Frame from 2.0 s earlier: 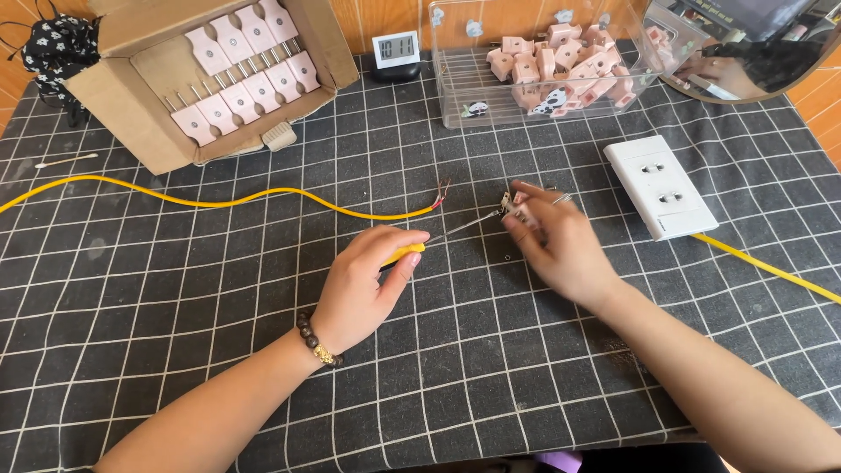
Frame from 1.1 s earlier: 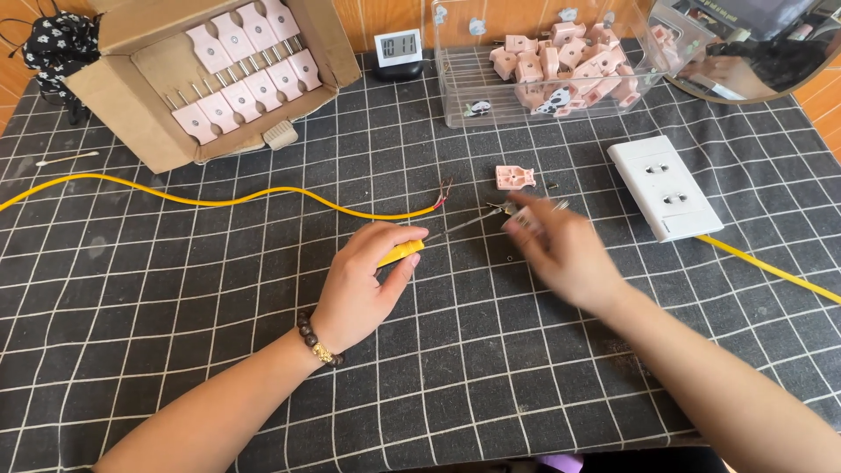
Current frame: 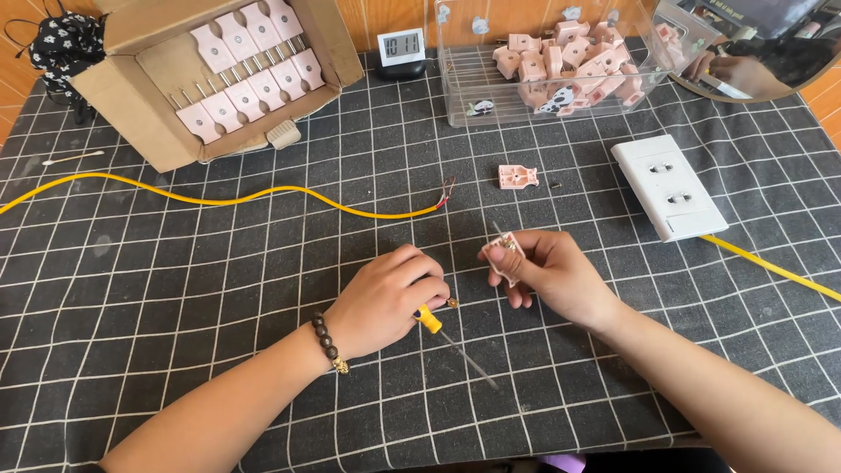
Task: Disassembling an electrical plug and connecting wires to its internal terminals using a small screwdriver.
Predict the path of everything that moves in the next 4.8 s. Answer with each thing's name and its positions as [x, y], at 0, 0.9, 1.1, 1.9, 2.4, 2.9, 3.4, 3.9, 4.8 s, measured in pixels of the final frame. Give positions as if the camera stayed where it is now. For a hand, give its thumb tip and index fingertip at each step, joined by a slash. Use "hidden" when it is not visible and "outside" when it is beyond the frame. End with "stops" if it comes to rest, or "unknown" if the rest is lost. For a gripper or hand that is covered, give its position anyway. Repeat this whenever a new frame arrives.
yellow-handled screwdriver: [434, 325] [429, 339] [429, 341] [433, 342] [431, 342] [432, 345] [412, 228] [433, 262] [436, 265]
pink plug body with prongs: [505, 256] [480, 305] [479, 304] [481, 305] [480, 308] [478, 313] [525, 224] [519, 228] [515, 230]
brass terminal prong: [452, 304] [463, 301] [462, 303] [464, 301] [463, 303] [463, 306] [516, 209] [509, 213] [504, 215]
left hand: [441, 300]/[441, 294] [447, 308]/[458, 301] [451, 307]/[460, 300] [445, 306]/[459, 303] [442, 307]/[456, 304] [442, 305]/[459, 302] [408, 240]/[415, 228] [421, 271]/[438, 251] [427, 281]/[449, 269]
right hand: [490, 247]/[484, 271] [465, 308]/[468, 326] [463, 310]/[467, 326] [465, 309]/[466, 325] [466, 309]/[465, 328] [467, 322]/[464, 329] [516, 220]/[504, 231] [507, 228]/[502, 235] [508, 236]/[507, 226]

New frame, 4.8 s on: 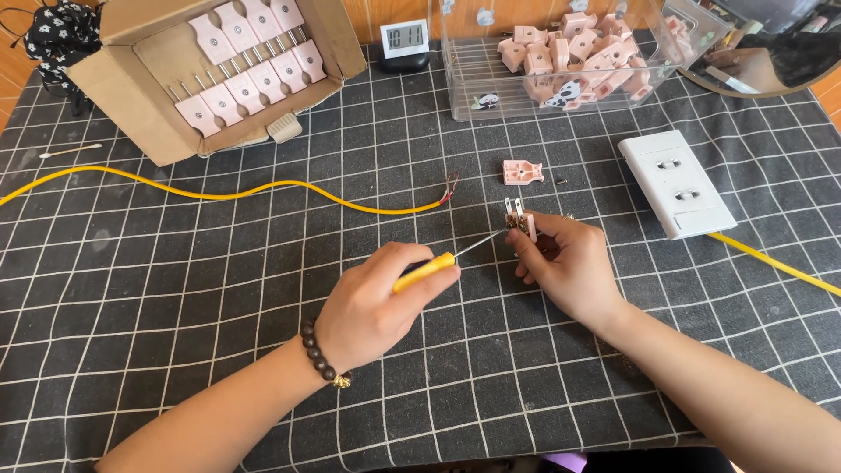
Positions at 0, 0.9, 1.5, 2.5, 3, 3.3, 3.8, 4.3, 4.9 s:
yellow-handled screwdriver: [442, 263] [439, 263] [438, 260] [413, 241] [412, 241] [418, 235] [412, 241] stops
pink plug body with prongs: [520, 227] [516, 230] [519, 230] [507, 234] [530, 205] [495, 259] [501, 251] [496, 270] [500, 274]
pink plug cover: [522, 172] [522, 172] [522, 172] [522, 172] [516, 172] [484, 221] [485, 222] [457, 300] [462, 288]
left hand: [432, 278]/[455, 267] [435, 275]/[449, 258] [436, 272]/[449, 257] [406, 249]/[413, 235] [404, 252]/[409, 237] [414, 255]/[424, 237] [457, 317]/[470, 263] [461, 319]/[463, 288] [466, 318]/[457, 282]
right hand: [513, 233]/[513, 223] [509, 237]/[510, 224] [511, 238]/[514, 220] [503, 241]/[494, 228] [521, 216]/[525, 211] [485, 264]/[477, 267] [490, 261]/[487, 251] [485, 274]/[475, 283] [491, 270]/[467, 277]

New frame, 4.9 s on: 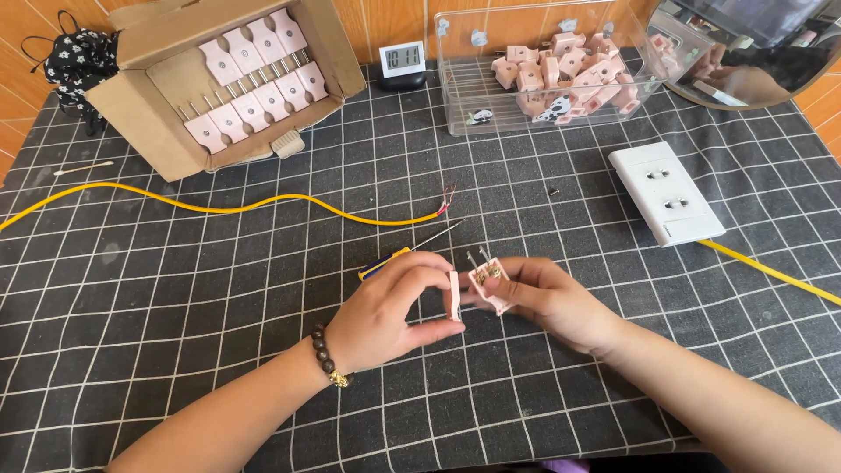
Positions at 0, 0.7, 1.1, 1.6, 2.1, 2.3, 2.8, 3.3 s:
pink plug body with prongs: [493, 282] [489, 277] [475, 296] [476, 296] [479, 293] [526, 217] [472, 301] [511, 241]
pink plug cover: [455, 296] [454, 294] [462, 297] [464, 298] [479, 290] [526, 217] [476, 299] [514, 241]
left hand: [460, 326]/[450, 291] [450, 319]/[459, 263] [461, 322]/[468, 283] [461, 322]/[469, 291] [467, 334]/[476, 283] [461, 317]/[467, 270] [441, 289]/[449, 257] [451, 310]/[453, 292]
right hand: [483, 279]/[461, 286] [484, 277]/[463, 276] [479, 281]/[447, 281] [484, 287]/[452, 281] [474, 297]/[456, 278] [515, 236]/[512, 215] [473, 306]/[454, 285] [511, 246]/[489, 242]

